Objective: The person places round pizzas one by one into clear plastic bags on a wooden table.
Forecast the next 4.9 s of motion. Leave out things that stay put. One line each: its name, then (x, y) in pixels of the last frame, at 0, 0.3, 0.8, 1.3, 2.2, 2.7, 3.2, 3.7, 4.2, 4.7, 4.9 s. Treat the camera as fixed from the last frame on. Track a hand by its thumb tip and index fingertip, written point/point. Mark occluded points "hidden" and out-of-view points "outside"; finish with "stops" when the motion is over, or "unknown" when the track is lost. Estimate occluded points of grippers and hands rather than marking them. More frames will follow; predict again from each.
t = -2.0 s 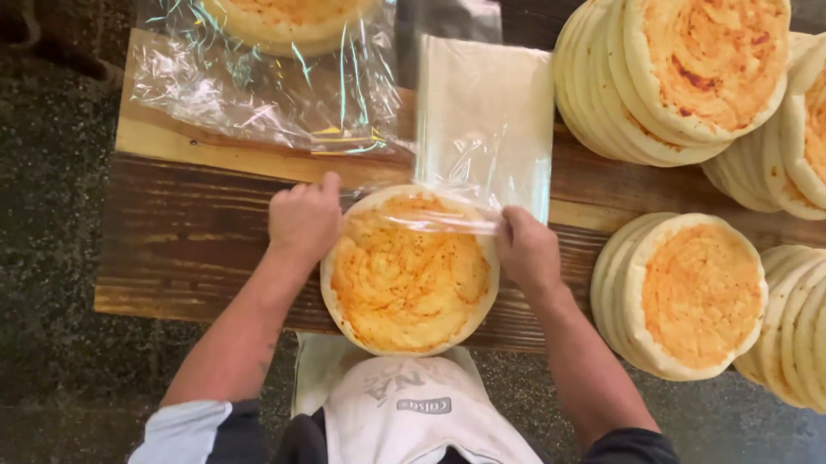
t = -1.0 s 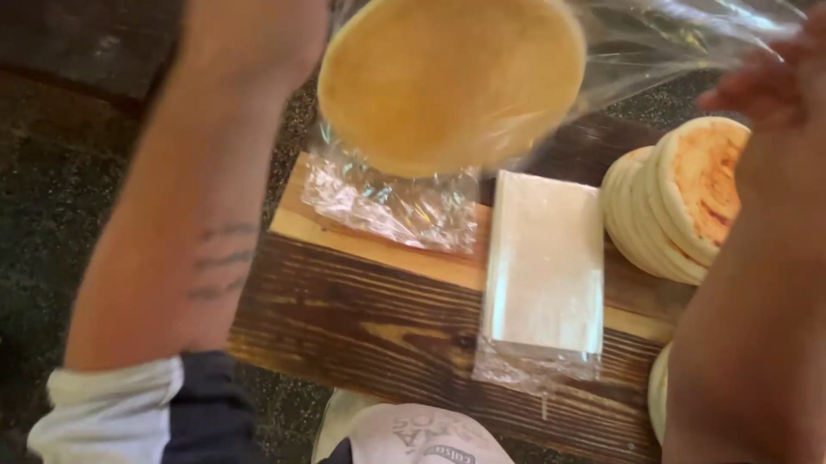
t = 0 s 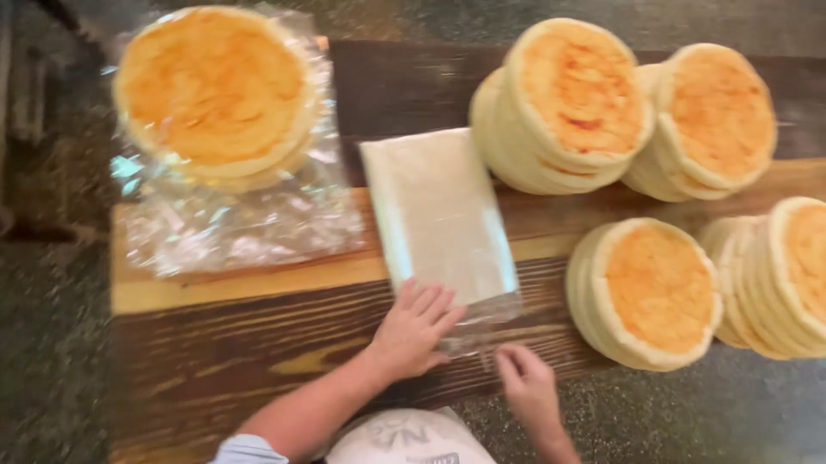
round pizza base with smooth orange sauce: (658, 291) (658, 291) (658, 291) (658, 291) (658, 291) (658, 291) (658, 291) (658, 291) (654, 294) (449, 334) (442, 332)
clear plastic bag: (441, 232) (449, 220) (445, 233) (450, 296) (444, 290) (448, 247) (417, 219) (414, 197) (415, 196) (414, 184) (415, 189)
left hand: (443, 346)/(454, 305) (472, 308)/(466, 312) (423, 318)/(409, 264) (429, 301)/(412, 255) (399, 285)/(407, 289) (421, 209)/(411, 176) (418, 247)/(416, 243) (339, 247)/(342, 232) (417, 255)/(413, 257) (416, 258)/(413, 263) (404, 280)/(405, 276)
right hand: (497, 358)/(492, 356) (477, 335)/(467, 311) (447, 268)/(489, 278) (433, 417)/(459, 424) (572, 225)/(559, 217) (533, 251)/(539, 266) (485, 287)/(478, 309) (499, 261)/(502, 267) (647, 257)/(667, 229) (503, 310)/(520, 306) (476, 265)/(494, 242)

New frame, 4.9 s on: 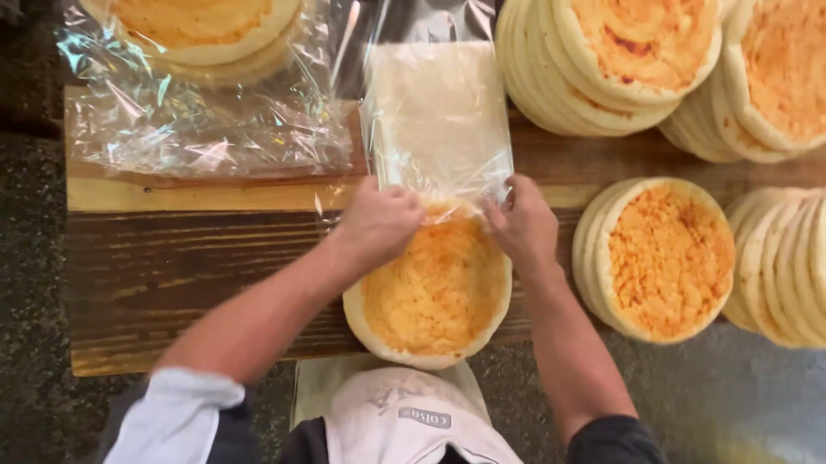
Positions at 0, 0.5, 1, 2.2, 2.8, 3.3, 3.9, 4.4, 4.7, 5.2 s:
round pizza base with smooth orange sauce: (430, 284) (430, 284) outside outside stops
clear plastic bag: (429, 116) (438, 261) outside (204, 34) stops
clear plastic bag: hidden hidden hidden (456, 159) (456, 171) (614, 249) (516, 192) (428, 216) (450, 216) (434, 200)
left hand: (403, 217)/(404, 213) (365, 360)/(364, 362) outside (462, 270)/(460, 248) (439, 250)/(422, 195) (541, 286)/(561, 277) (498, 114)/(496, 113) (446, 186)/(448, 191) (504, 236)/(490, 220) (380, 195)/(376, 211)
right hand: (484, 210)/(509, 188) (539, 351)/(546, 350) outside (451, 214)/(491, 187) (444, 252)/(454, 260) (583, 334)/(767, 264) (628, 159)/(628, 174) (527, 244)/(523, 264) (484, 259)/(514, 239) (485, 279)/(485, 259)

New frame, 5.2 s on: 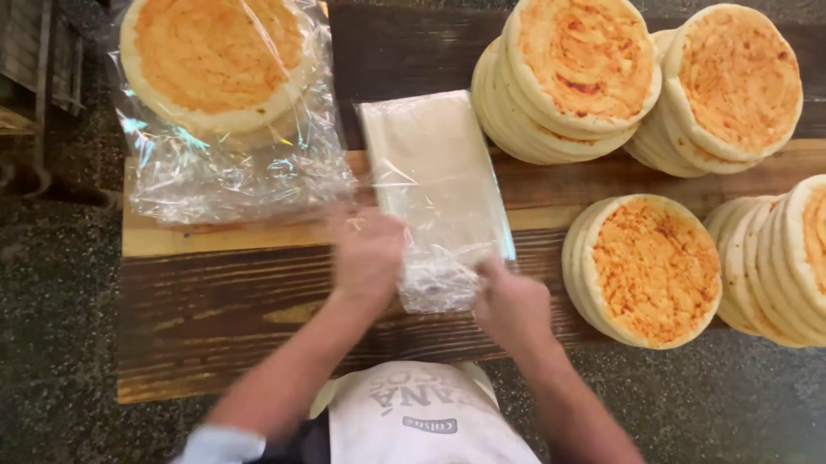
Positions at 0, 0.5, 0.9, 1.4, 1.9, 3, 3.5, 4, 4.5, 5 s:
round pizza base with speckled red sauce: (652, 271) (652, 271) (658, 271) (450, 305) (441, 304) stops
clear plastic bag: (426, 219) (472, 165) (472, 157) (439, 164) (445, 168) (453, 157) (443, 143) (452, 150) (436, 178) (433, 209)
left hand: (379, 219)/(377, 233) (403, 221)/(433, 195) (444, 224)/(444, 236) (423, 233)/(427, 232) (368, 262)/(368, 249) (428, 207)/(422, 207) (406, 201)/(408, 194) (402, 188)/(398, 193) (387, 240)/(389, 234) (368, 266)/(376, 258)
right hand: (478, 285)/(476, 267) (560, 234)/(548, 207) (665, 228)/(674, 212) (515, 270)/(525, 271) (524, 270)/(526, 266) (489, 253)/(517, 217) (503, 222)/(514, 229) (524, 219)/(536, 228) (506, 266)/(507, 264) (513, 293)/(511, 287)

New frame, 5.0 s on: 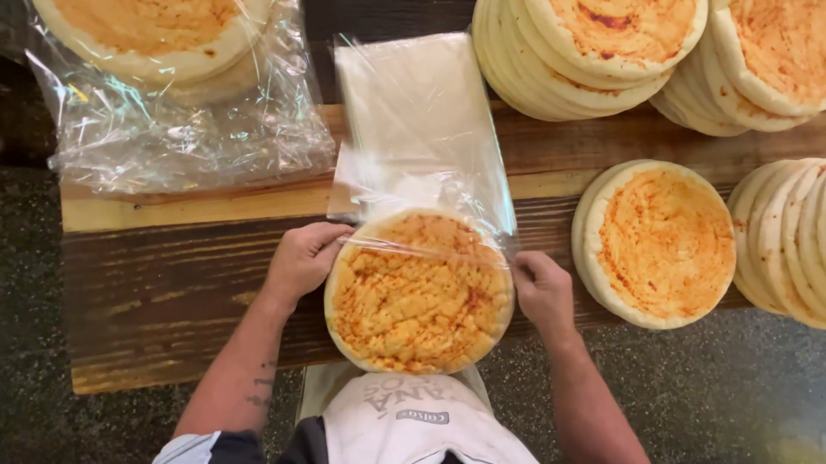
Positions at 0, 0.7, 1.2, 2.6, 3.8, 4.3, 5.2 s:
round pizza base with speckled red sauce: (419, 293) (527, 369) outside outside stops
clear plastic bag: (419, 174) (511, 359) outside (174, 39) stops
clear plastic bag: hidden hidden hidden (428, 148) (668, 338) (445, 231) (425, 169)
left hand: (345, 240)/(354, 231) (168, 413)/(191, 463) unknown
right hand: (511, 270)/(509, 264) (749, 349)/(727, 320) outside (426, 207)/(447, 176) (775, 271)/(792, 257) (770, 231)/(698, 177) (519, 256)/(523, 244)

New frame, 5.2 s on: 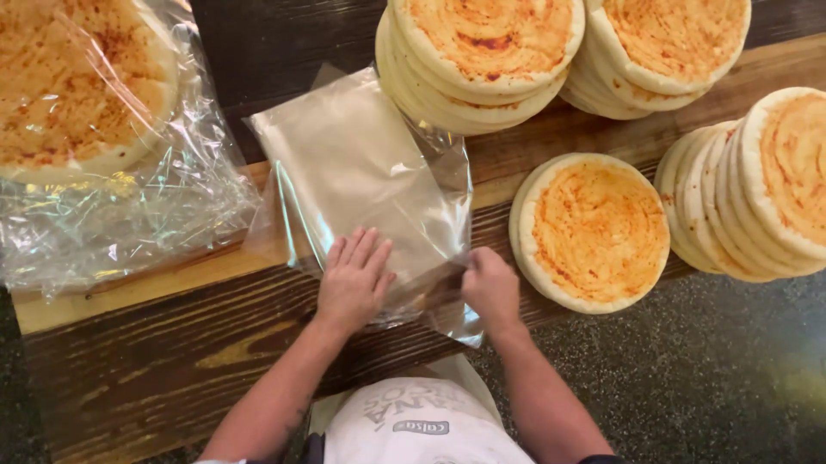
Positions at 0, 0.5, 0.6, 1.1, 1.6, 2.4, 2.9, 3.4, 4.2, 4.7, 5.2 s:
clear plastic bag: (368, 206) (375, 186) (371, 185) (371, 180) (372, 188) (368, 187) (376, 186) (377, 178) (374, 183) stops
left hand: (396, 275)/(393, 242) (428, 304)/(418, 287) (421, 287)/(416, 283) (424, 283)/(416, 280) (415, 268)/(406, 260) (424, 284)/(419, 257) (394, 267)/(389, 224) (421, 260)/(424, 253) (435, 258)/(426, 253) (404, 262)/(398, 237) (388, 265)/(384, 230)
right hand: (472, 270)/(474, 258) (426, 279)/(427, 288) (425, 276)/(428, 287) (425, 268)/(423, 276) (423, 269)/(423, 282) (437, 257)/(436, 263) (448, 256)/(453, 264) (428, 250)/(434, 262) (448, 243)/(452, 259) (465, 246)/(465, 253) (491, 215)/(495, 218)

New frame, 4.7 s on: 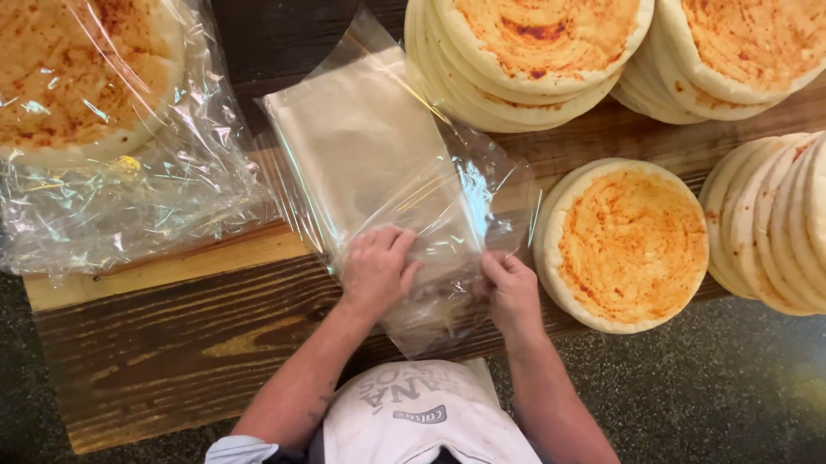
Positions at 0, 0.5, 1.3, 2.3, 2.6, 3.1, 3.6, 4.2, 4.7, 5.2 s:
round pizza base with swirled sauce: (627, 245) (627, 245) (627, 245) (627, 245) (627, 245) (627, 245) (644, 301) (383, 350) (383, 350) (324, 364)
clear plastic bag: (394, 187) (394, 183) (380, 188) (359, 207) (373, 203) (377, 197) (380, 197) (362, 161) (388, 207) (307, 355)
left hand: (418, 266)/(414, 239) (402, 267)/(399, 231) (458, 266)/(447, 231) (346, 277)/(344, 261) (344, 228)/(346, 209) (366, 238)/(372, 232) (382, 235)/(378, 236) (374, 266)/(384, 254) (314, 329)/(314, 333) outside
right hand: (484, 252)/(484, 260) (516, 225)/(520, 229) (462, 229)/(467, 239) (454, 249)/(455, 253) (445, 270)/(442, 267) (564, 225)/(560, 181) (685, 266)/(688, 253) (448, 263)/(484, 225) (503, 306)/(512, 315) (567, 268)/(680, 242)

